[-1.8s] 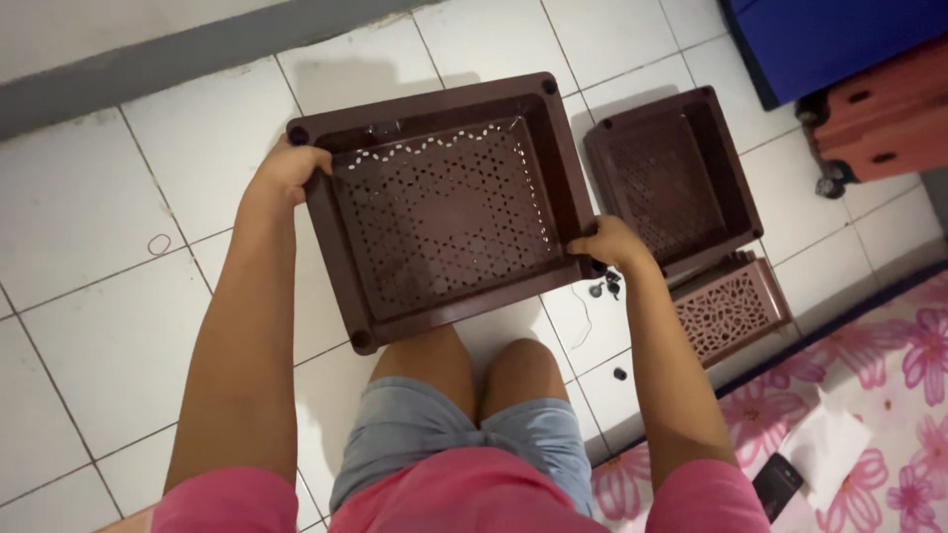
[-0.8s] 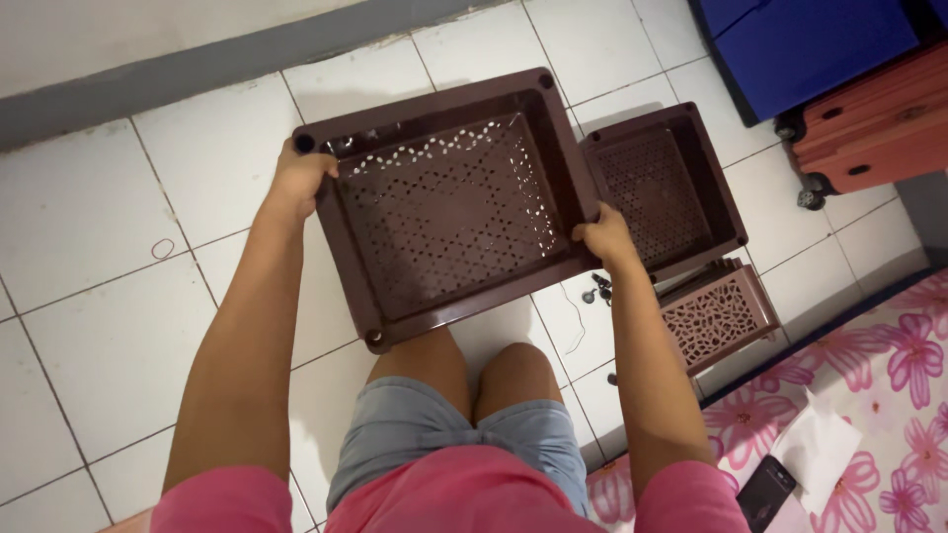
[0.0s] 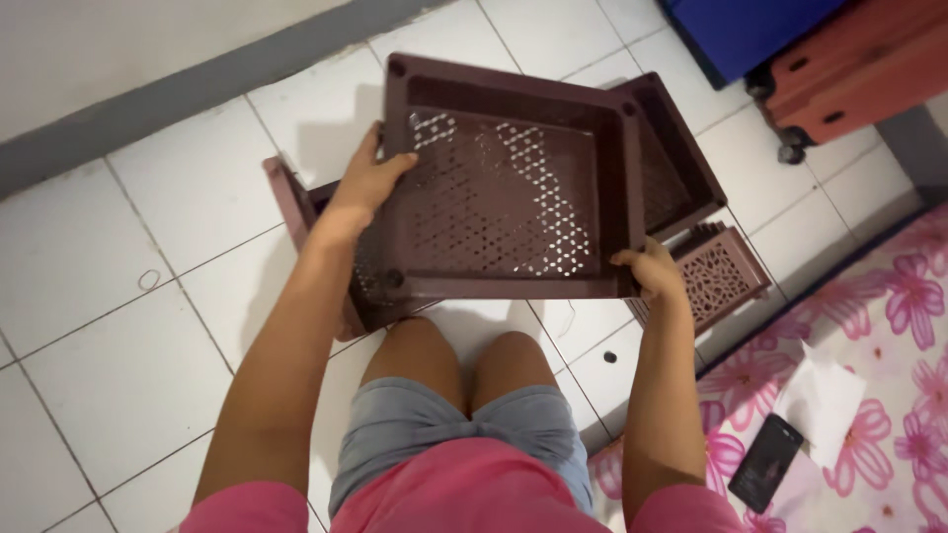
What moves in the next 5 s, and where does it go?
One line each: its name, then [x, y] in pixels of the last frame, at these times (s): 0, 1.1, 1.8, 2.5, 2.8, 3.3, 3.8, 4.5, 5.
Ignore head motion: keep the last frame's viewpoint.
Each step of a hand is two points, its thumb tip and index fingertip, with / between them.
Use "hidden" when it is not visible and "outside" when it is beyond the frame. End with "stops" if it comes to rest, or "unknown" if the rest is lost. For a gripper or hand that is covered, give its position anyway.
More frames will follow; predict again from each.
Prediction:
dark brown perforated plastic tray: [511, 185] [632, 169] [638, 166] [639, 156] stops
pink lattice side panel: hidden [482, 185] [482, 185] [492, 177] [484, 190] [483, 172] [485, 165] [484, 157] [489, 164]
dark brown tray with caster wheels: [370, 274] [370, 274] [370, 274] [370, 274] [370, 274] [384, 252] [381, 247] [379, 248] [384, 241]
left hand: [409, 154]/[385, 124] [549, 198]/[547, 182] [546, 202]/[543, 191] [498, 219]/[502, 203] [493, 253]/[491, 240] [499, 299]/[482, 254] [497, 302]/[483, 252] [504, 295]/[481, 269] [458, 161]/[453, 177]
right hand: [615, 257]/[620, 243] [646, 255]/[653, 252] [638, 250]/[651, 252] [590, 261]/[616, 246] [521, 232]/[531, 218] [509, 233]/[515, 231] [511, 233]/[521, 224] [515, 228]/[519, 219] [487, 182]/[508, 145]

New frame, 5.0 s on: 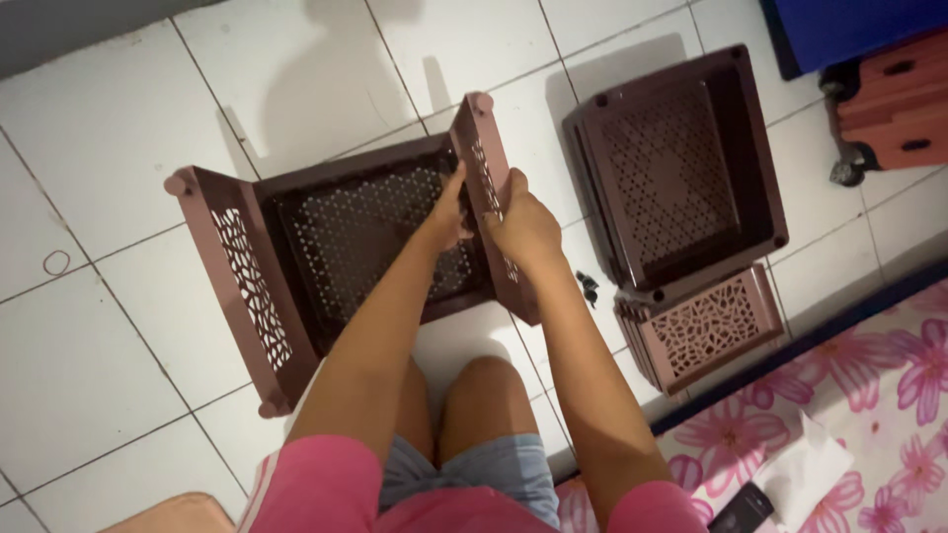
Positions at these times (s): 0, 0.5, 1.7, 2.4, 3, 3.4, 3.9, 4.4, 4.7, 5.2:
pink lattice side panel: [495, 200] [494, 204] [545, 290] [612, 365] [652, 375] [680, 344] [701, 343] [697, 336] [692, 330] [715, 367]
dark brown tray with caster wheels: [373, 244] [373, 251] [382, 303] stops
left hand: [461, 167]/[457, 175] [444, 133]/[467, 157] [478, 286]/[483, 272] [534, 355]/[546, 345] [594, 384]/[599, 360] [578, 377]/[580, 349] [552, 377]/[555, 362] [557, 375]/[559, 365] [559, 377]/[560, 365] [575, 386]/[577, 372]
right hand: [491, 220]/[522, 172] [505, 206]/[512, 188] [594, 299]/[597, 250] [672, 437]/[656, 415] [623, 457]/[616, 451] [638, 417]/[639, 419] [655, 397]/[657, 391] [653, 392]/[651, 388] stops

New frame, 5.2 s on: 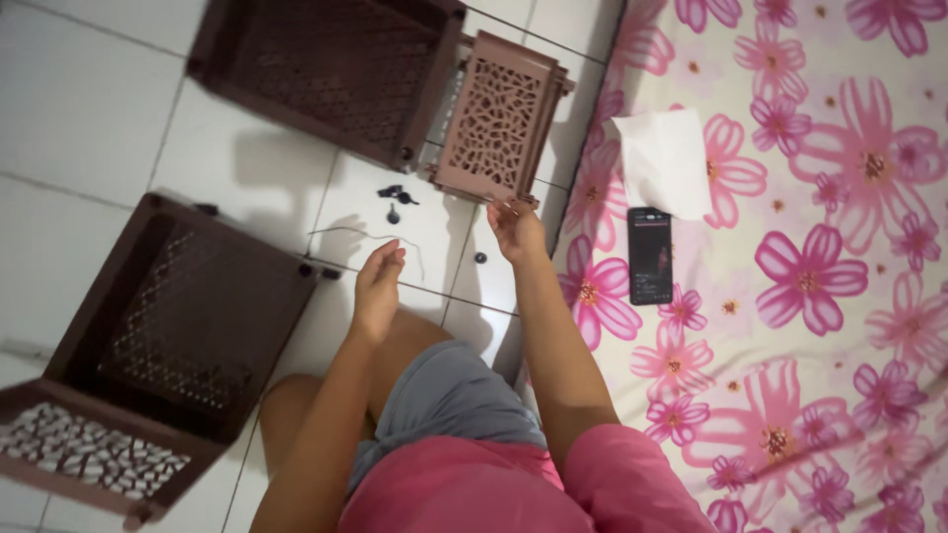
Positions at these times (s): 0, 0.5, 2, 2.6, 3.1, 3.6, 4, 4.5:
pink lattice side panel: [92, 452] [92, 452] [47, 378] [102, 346] [61, 396] [51, 401] [40, 414] [61, 397]
dark brown tray with caster wheels: [184, 320] [184, 320] [195, 271] [213, 242] [219, 242] [172, 270] [205, 249] [217, 244]
left hand: [398, 258]/[400, 245] [350, 272]/[352, 253] [177, 372]/[209, 342] [201, 341]/[242, 322] [163, 337]/[204, 313] [129, 355]/[176, 315] [157, 341]/[210, 312] [175, 332]/[231, 320]
right hand: [513, 203]/[509, 200] [452, 187]/[439, 177] [125, 444]/[134, 415] [155, 405]/[165, 381] [178, 412]/[190, 391] [181, 418]/[188, 392] [148, 423]/[166, 397] [171, 406]/[186, 386]

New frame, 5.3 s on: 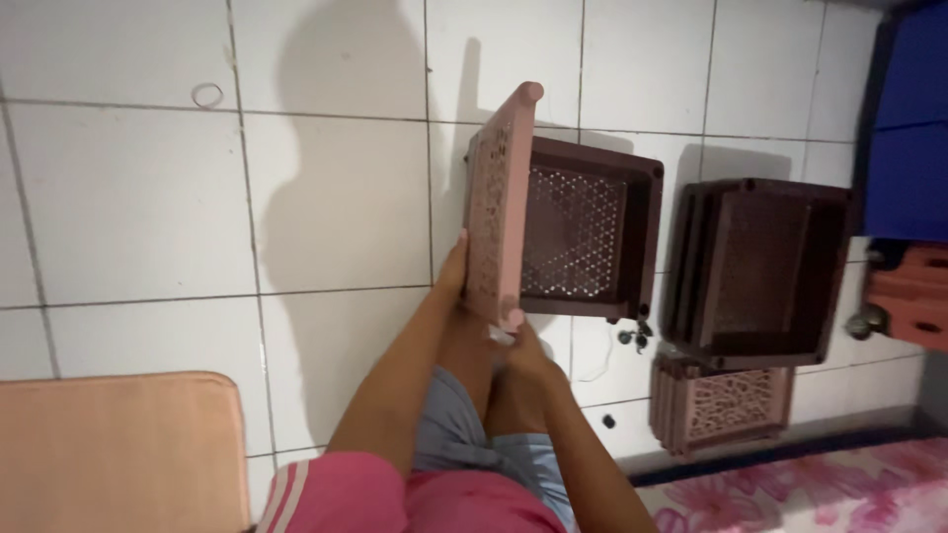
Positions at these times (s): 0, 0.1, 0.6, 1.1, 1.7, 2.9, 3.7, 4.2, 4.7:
pink lattice side panel: [501, 207] [501, 210] [509, 202] [509, 190] [521, 189] [566, 297] [599, 275] [642, 303] [682, 341]
dark brown tray with caster wheels: [567, 228] [572, 230] [589, 232] [590, 227] [603, 213] [651, 208] [734, 244] stops
left hand: [463, 228]/[492, 238] [470, 233]/[500, 244] [484, 247]/[479, 264] [488, 241]/[473, 254] [490, 223]/[481, 219] [480, 246]/[490, 213] [514, 217]/[519, 199] [546, 328]/[560, 266] [577, 347]/[603, 292]
right hand: [480, 332]/[478, 314] [461, 328]/[468, 302] [468, 298]/[481, 280] [467, 291]/[482, 271] [485, 287]/[498, 270] [566, 340]/[573, 324] [593, 347]/[613, 327] [599, 404]/[630, 377] [630, 435]/[617, 417]

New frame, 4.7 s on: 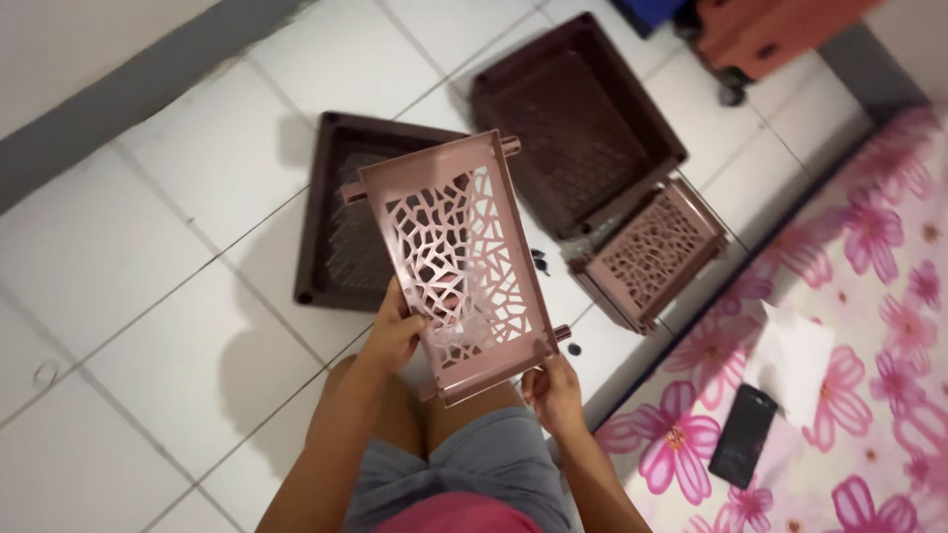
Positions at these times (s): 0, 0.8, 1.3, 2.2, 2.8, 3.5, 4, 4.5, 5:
pink lattice side panel: [459, 266] [649, 244] [653, 248] [682, 261] stops
dark brown tray with caster wheels: [360, 215] [360, 215] [360, 215] [360, 215] [425, 184] [351, 269] [256, 451] outside outside
left hand: [424, 327]/[418, 265] [490, 291]/[490, 263] [497, 299]/[498, 277] [459, 303]/[458, 290] [438, 332]/[439, 311] [445, 315]/[419, 285] [372, 296]/[343, 308] [336, 305]/[330, 321] [329, 310]/[326, 315]
right hand: [554, 355]/[537, 348] [626, 323]/[618, 312] [632, 320]/[623, 317] [537, 322]/[529, 315] [448, 299]/[455, 294] [444, 309]/[438, 306] [391, 366]/[399, 329] [349, 379]/[377, 365] [346, 373]/[367, 380]

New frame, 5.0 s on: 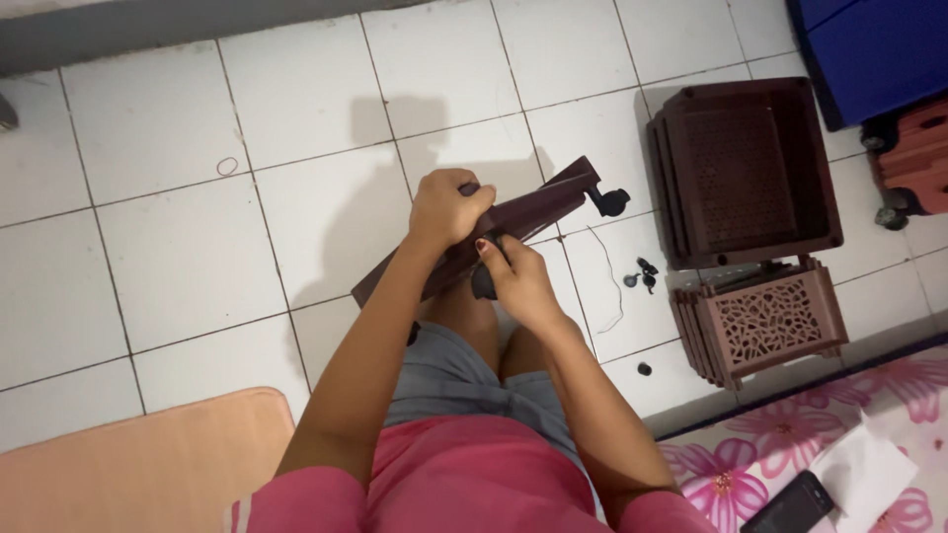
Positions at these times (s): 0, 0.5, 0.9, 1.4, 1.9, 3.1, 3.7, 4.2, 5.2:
dark brown tray with caster wheels: [489, 230] [494, 234] [487, 223] [488, 223] [491, 232] [486, 233] [503, 236] [540, 234] [460, 242]
left hand: [488, 189]/[477, 196] [488, 201]/[472, 213] [461, 197]/[451, 211] [454, 198]/[450, 203] [462, 201]/[455, 209] [467, 201]/[457, 210] [473, 208]/[460, 215] [438, 219]/[426, 226] [502, 227]/[489, 211]
right hand: [480, 243]/[488, 261] [481, 249]/[455, 263] [455, 245]/[445, 263] [443, 251]/[455, 263] [455, 250]/[451, 261] [475, 241]/[459, 266] [475, 247]/[439, 264] [618, 263]/[633, 253] [548, 235]/[582, 206]

